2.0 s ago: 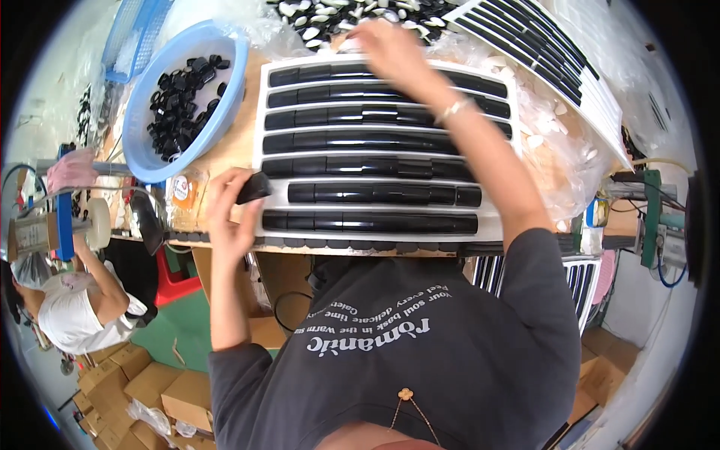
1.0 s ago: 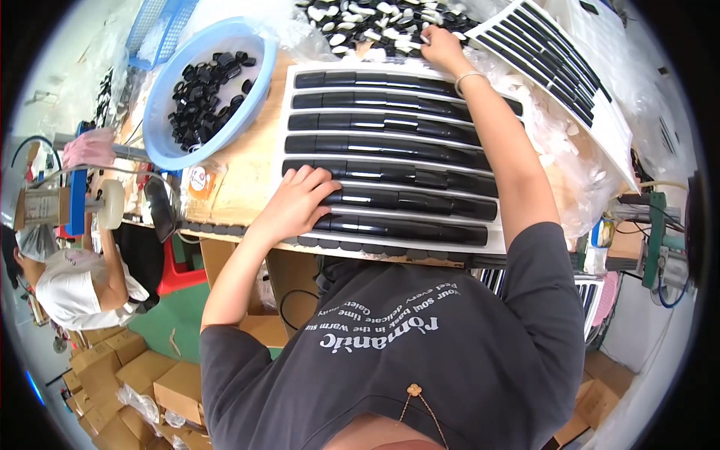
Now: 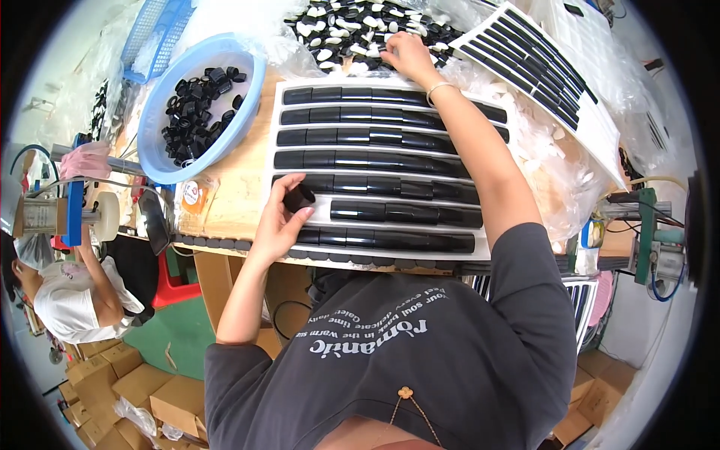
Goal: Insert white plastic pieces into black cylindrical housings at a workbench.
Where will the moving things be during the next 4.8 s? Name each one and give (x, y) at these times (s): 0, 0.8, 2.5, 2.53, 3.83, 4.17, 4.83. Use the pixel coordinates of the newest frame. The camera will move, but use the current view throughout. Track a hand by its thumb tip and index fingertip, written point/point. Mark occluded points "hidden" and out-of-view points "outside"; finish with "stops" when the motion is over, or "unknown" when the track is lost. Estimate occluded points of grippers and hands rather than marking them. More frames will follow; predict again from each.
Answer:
black cylindrical housing: (298, 198) (310, 195) (338, 205) (337, 205) (268, 207) (299, 212) hidden
white plastic piece with black base: (385, 49) (328, 188) hidden hidden hidden hidden hidden
left hand: (308, 210)/(301, 177) (315, 208)/(310, 180) (346, 220)/(344, 183) (347, 220)/(345, 183) (277, 219)/(273, 192) (301, 224)/(297, 200) (348, 224)/(361, 211)
right hand: (379, 52)/(387, 48) (330, 197)/(342, 197) (352, 179)/(334, 167) (352, 178)/(334, 166) (394, 52)/(395, 47) (398, 48)/(401, 46) (413, 196)/(405, 184)

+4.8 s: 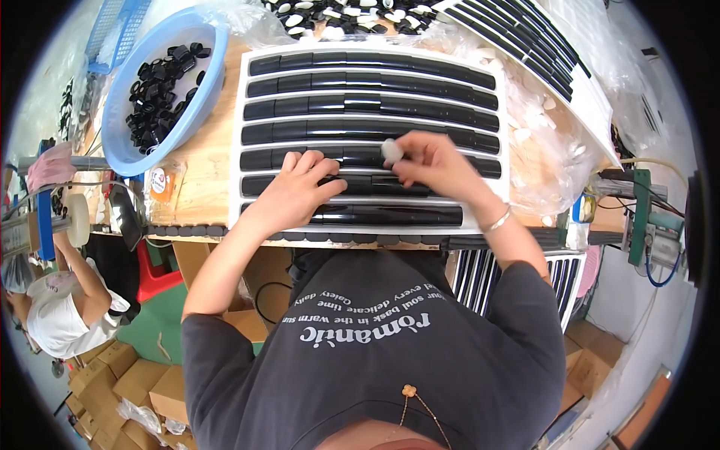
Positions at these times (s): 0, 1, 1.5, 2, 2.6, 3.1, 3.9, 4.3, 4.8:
black cylindrical housing: (332, 182) (331, 184) (332, 186) (341, 193) (358, 208) (294, 181) hidden hidden hidden
white plastic piece with black base: (393, 152) (389, 178) (363, 186) (368, 194) hidden hidden hidden hidden hidden
white plastic piece with black base: hidden hidden hidden hidden hidden hidden (434, 125) (427, 167) (424, 166)
left hand: (325, 199)/(338, 185) (326, 200)/(334, 175) (337, 198)/(342, 180) (354, 203)/(360, 185) (361, 215)/(371, 191) (296, 191)/(290, 175) (357, 198)/(363, 180) (371, 199)/(375, 173) (369, 200)/(381, 180)
right hand: (395, 167)/(386, 153) (390, 189)/(388, 173) (365, 200)/(364, 176) (366, 208)/(367, 184) (366, 155)/(334, 148) (370, 20)/(378, 26) (434, 139)/(427, 115) (432, 177)/(435, 158) (428, 177)/(430, 158)

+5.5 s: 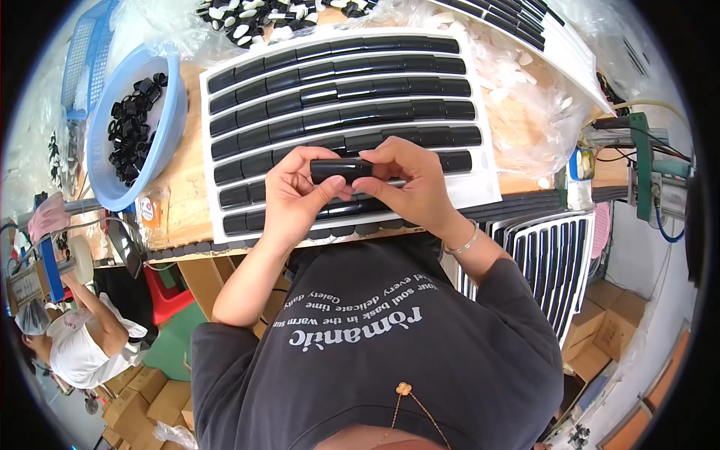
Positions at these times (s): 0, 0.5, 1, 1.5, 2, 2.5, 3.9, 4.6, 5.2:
black cylindrical housing: (334, 171) (345, 171) (302, 156) (334, 178) hidden hidden hidden hidden (341, 178)
black cylindrical housing: (374, 171) (374, 171) (374, 171) (374, 171) (374, 171) (374, 171) (360, 175) (355, 173) (329, 152)
white plastic piece with black base: hidden hidden hidden hidden (396, 23) (447, 139) (394, 167) (387, 168) hidden
left hand: (339, 177)/(335, 152) (348, 176)/(347, 154) (305, 166)/(300, 154) (343, 183)/(338, 167) (354, 186)/(361, 163) (375, 185)/(384, 159) (374, 189)/(376, 126) (375, 183)/(382, 168) (338, 164)/(341, 147)
right hand: (360, 186)/(363, 161) (363, 159)/(350, 134) (314, 39)/(316, 36) (337, 9)/(342, 2) (390, 7)/(381, 11) (436, 150)/(433, 131) (406, 173)/(407, 151) (388, 180)/(382, 156) (320, 46)/(318, 37)

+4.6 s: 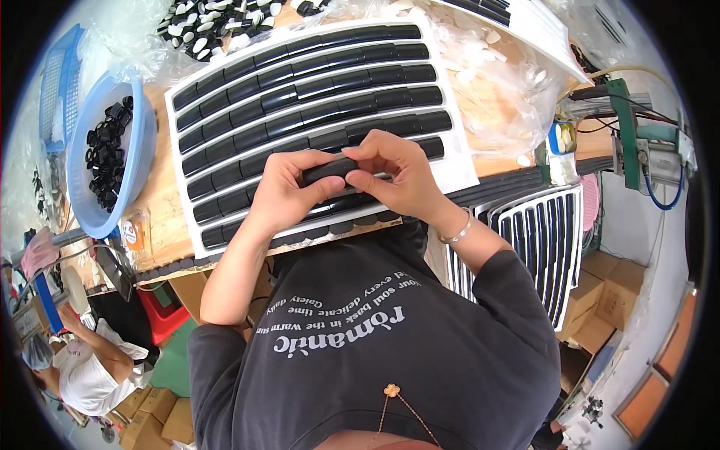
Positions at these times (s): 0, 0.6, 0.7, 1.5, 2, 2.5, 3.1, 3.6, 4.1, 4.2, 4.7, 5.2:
black cylindrical housing: (325, 173) (297, 155) (294, 170) (337, 161) hidden hidden hidden hidden hidden hidden hidden hidden
black cylindrical housing: (375, 161) (375, 161) (375, 161) (375, 161) (375, 161) (374, 163) (361, 169) (355, 165) (373, 172) (354, 167) (334, 170) hidden
white plastic piece with black base: hidden hidden hidden (344, 26) (411, 136) (401, 139) (394, 163) (385, 158) hidden hidden hidden hidden
left hand: (341, 182)/(347, 166) (303, 167)/(304, 149) (299, 176)/(299, 158) (345, 179)/(357, 158) (373, 172)/(376, 147) (372, 177)/(374, 154) (374, 179)/(376, 157) (358, 179)/(364, 153) (377, 184)/(383, 159) (355, 179)/(360, 158) (341, 179)/(331, 160) (379, 168)/(371, 156)
right hand: (352, 178)/(344, 154) (273, 51)/(271, 42) (290, 8)/(296, 6) (329, 35)/(322, 17) (416, 145)/(415, 129) (405, 150)/(409, 133) (388, 180)/(391, 157) (381, 175)/(381, 150) (387, 103)/(338, 94) (343, 98)/(311, 92) (296, 18)/(297, 15) (388, 24)/(402, 31)

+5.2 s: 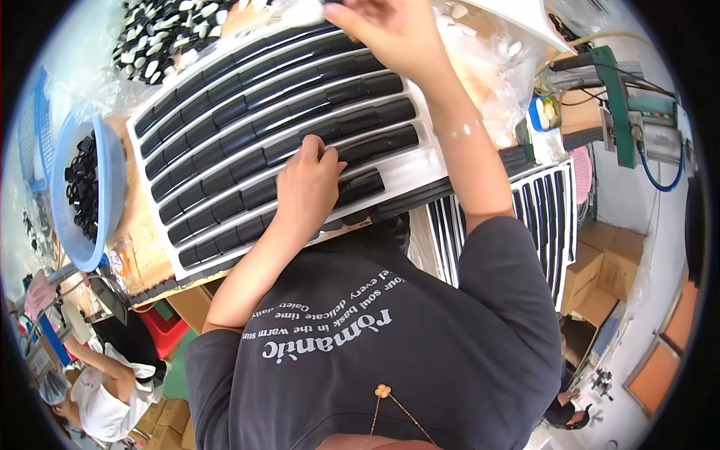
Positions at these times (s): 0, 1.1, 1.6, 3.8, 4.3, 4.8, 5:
black cylindrical housing: (376, 145) hidden (322, 155) hidden hidden hidden hidden
white plastic piece with black base: (334, 3) (368, 147) (353, 145) hidden hidden hidden hidden
white plastic piece with black base: hidden hidden hidden (438, 76) (433, 127) (433, 137) (433, 131)
left hand: (343, 168)/(332, 156) (362, 163)/(361, 141) (339, 167)/(333, 130) (383, 160)/(385, 140) (395, 151)/(405, 120) (405, 156)/(429, 123) (412, 162)/(431, 126)
right hand: (324, 16)/(341, 21) (376, 178)/(374, 144) (358, 156)/(352, 131) (438, 52)/(438, 36) (437, 137)/(442, 123) (430, 148)/(435, 114) (435, 130)/(434, 111)

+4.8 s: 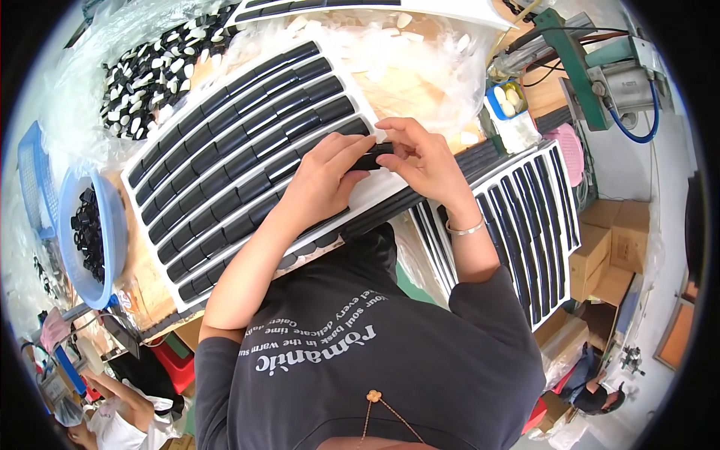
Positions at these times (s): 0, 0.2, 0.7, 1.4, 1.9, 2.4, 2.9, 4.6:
black cylindrical housing: (366, 159) (361, 161) (352, 166) (354, 195) (350, 157) (372, 153) (361, 154) hidden
left hand: (360, 174)/(374, 137) (366, 178)/(374, 140) (362, 176)/(359, 138) (358, 207)/(365, 171) (346, 181)/(335, 141) (336, 178)/(334, 167) (320, 177)/(320, 166) (201, 298)/(193, 279)
right hand: (384, 161)/(380, 127) (382, 143)/(378, 125) (369, 131)/(354, 120) (376, 119)/(319, 149) (360, 155)/(359, 133) (382, 147)/(386, 129) (374, 154)/(375, 139) (242, 289)/(229, 279)

